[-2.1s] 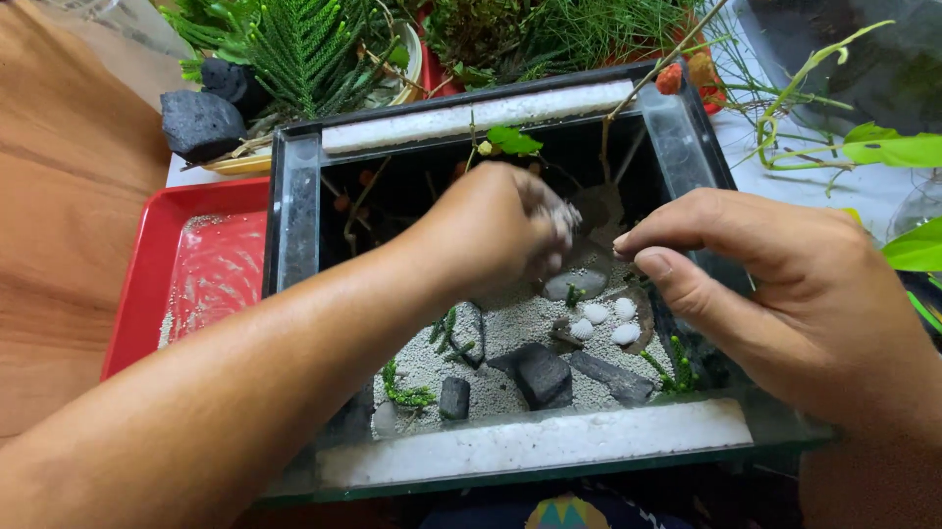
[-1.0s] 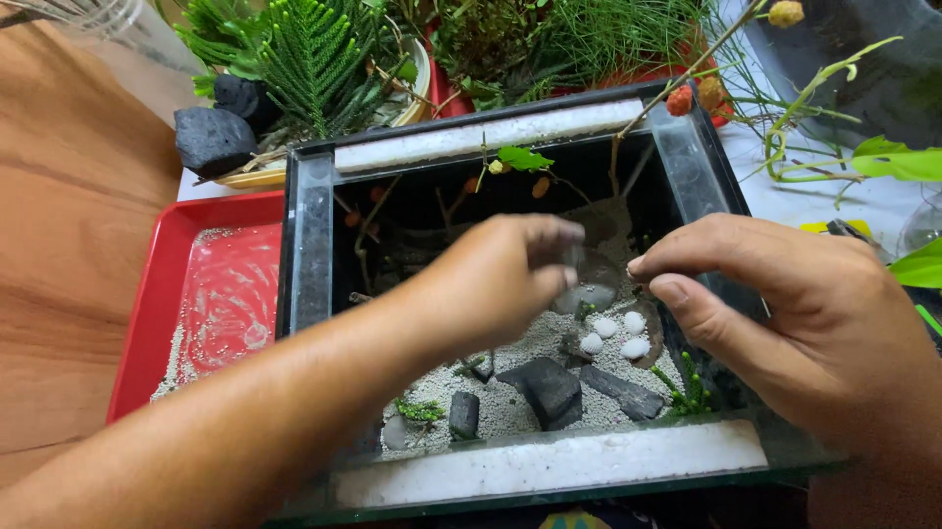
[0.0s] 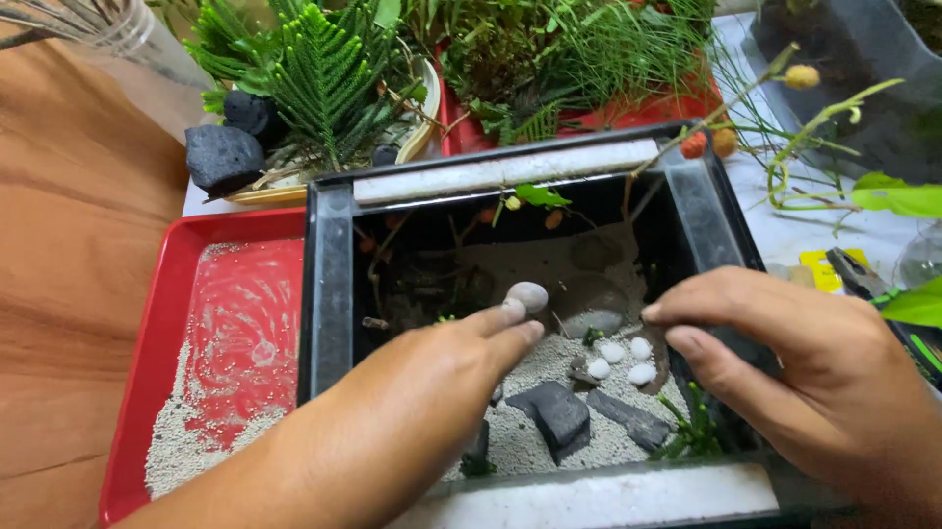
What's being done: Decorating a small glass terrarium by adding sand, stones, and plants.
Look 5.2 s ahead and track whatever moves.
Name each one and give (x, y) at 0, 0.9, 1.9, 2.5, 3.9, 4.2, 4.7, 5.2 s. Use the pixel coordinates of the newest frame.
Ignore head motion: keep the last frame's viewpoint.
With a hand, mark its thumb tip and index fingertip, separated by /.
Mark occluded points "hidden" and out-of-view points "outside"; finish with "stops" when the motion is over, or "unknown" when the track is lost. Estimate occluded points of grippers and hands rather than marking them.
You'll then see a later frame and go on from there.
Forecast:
white granular sand: (183, 448) (183, 448) (183, 448) (183, 448) (183, 448) (183, 448) (275, 501) (228, 465)
left hand: (470, 388)/(540, 329) (509, 417)/(501, 411) (448, 339)/(432, 248) (239, 433)/(241, 407) (325, 461)/(328, 436) (331, 462)/(337, 448) (306, 435)/(307, 440) (258, 393)/(231, 434)
right hand: (682, 341)/(655, 321) (690, 346)/(652, 316) (656, 385)/(632, 356) (670, 357)/(641, 325) (661, 340)/(639, 319) stops

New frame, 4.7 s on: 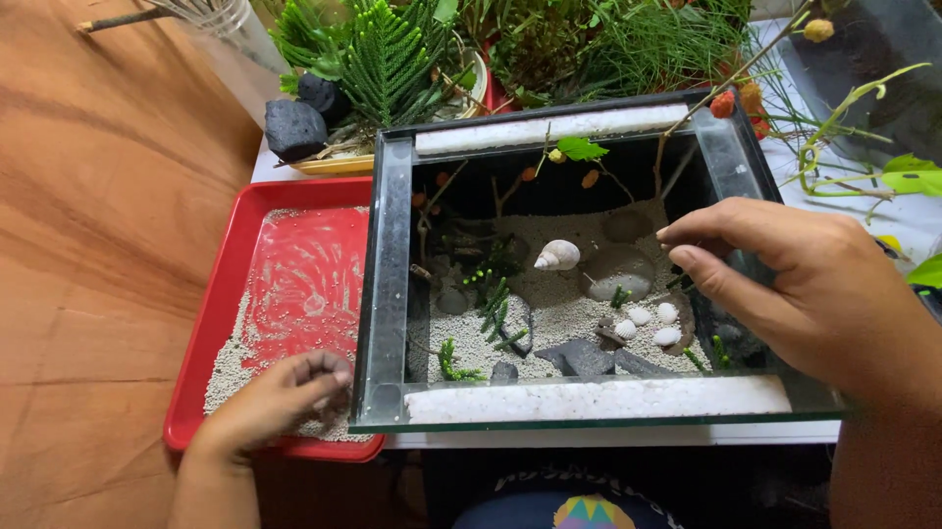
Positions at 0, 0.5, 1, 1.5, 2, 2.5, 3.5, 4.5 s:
white granular sand: (333, 394) (288, 371) hidden hidden hidden hidden hidden hidden
left hand: (347, 378)/(347, 384) (306, 339)/(281, 371) (473, 222)/(397, 256) (618, 285)/(577, 305) (548, 356)/(546, 357) (598, 267)/(590, 282) (340, 224)/(369, 191) (363, 382)/(365, 389)

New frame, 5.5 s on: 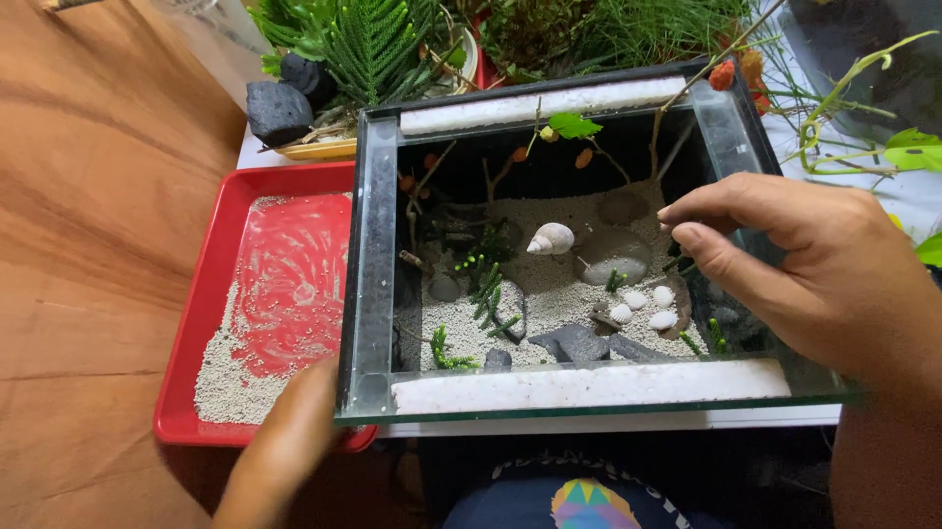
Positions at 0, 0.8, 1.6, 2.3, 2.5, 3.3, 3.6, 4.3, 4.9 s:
white granular sand: hidden (290, 361) hidden hidden (594, 171) (591, 203) (579, 303) stops
left hand: (366, 382)/(389, 381) (324, 323)/(271, 358) (586, 301)/(533, 317) (574, 327)/(509, 348) (618, 195)/(604, 217) (595, 196)/(596, 187) (557, 285)/(572, 283) (663, 286)/(644, 299) (686, 303)/(675, 342)

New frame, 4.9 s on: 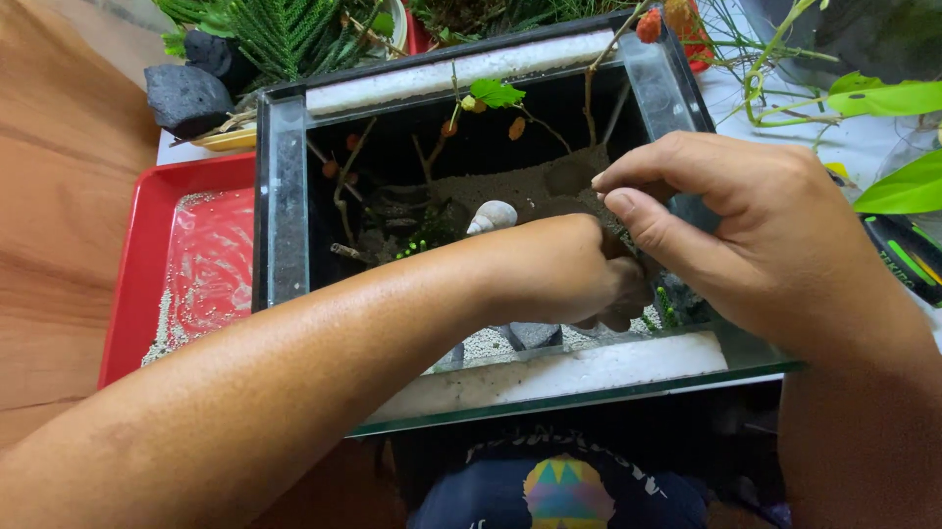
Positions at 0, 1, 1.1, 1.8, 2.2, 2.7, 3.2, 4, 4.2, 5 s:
left hand: (631, 275)/(623, 317) (599, 287)/(531, 321) (600, 284)/(524, 329) (582, 284)/(525, 343) (579, 287)/(539, 339) (517, 313)/(534, 293) (449, 258)/(450, 244) (474, 258)/(460, 272) (473, 252)/(513, 230) (438, 277)/(499, 198)
right hand: (619, 202)/(605, 195) (621, 198)/(607, 189) (619, 199)/(606, 189) (623, 200)/(608, 189) (624, 199)/(611, 189) (625, 202)/(612, 192) (625, 203)/(615, 192) (611, 217)/(604, 212) (609, 218)/(605, 212) (604, 222)/(599, 214)

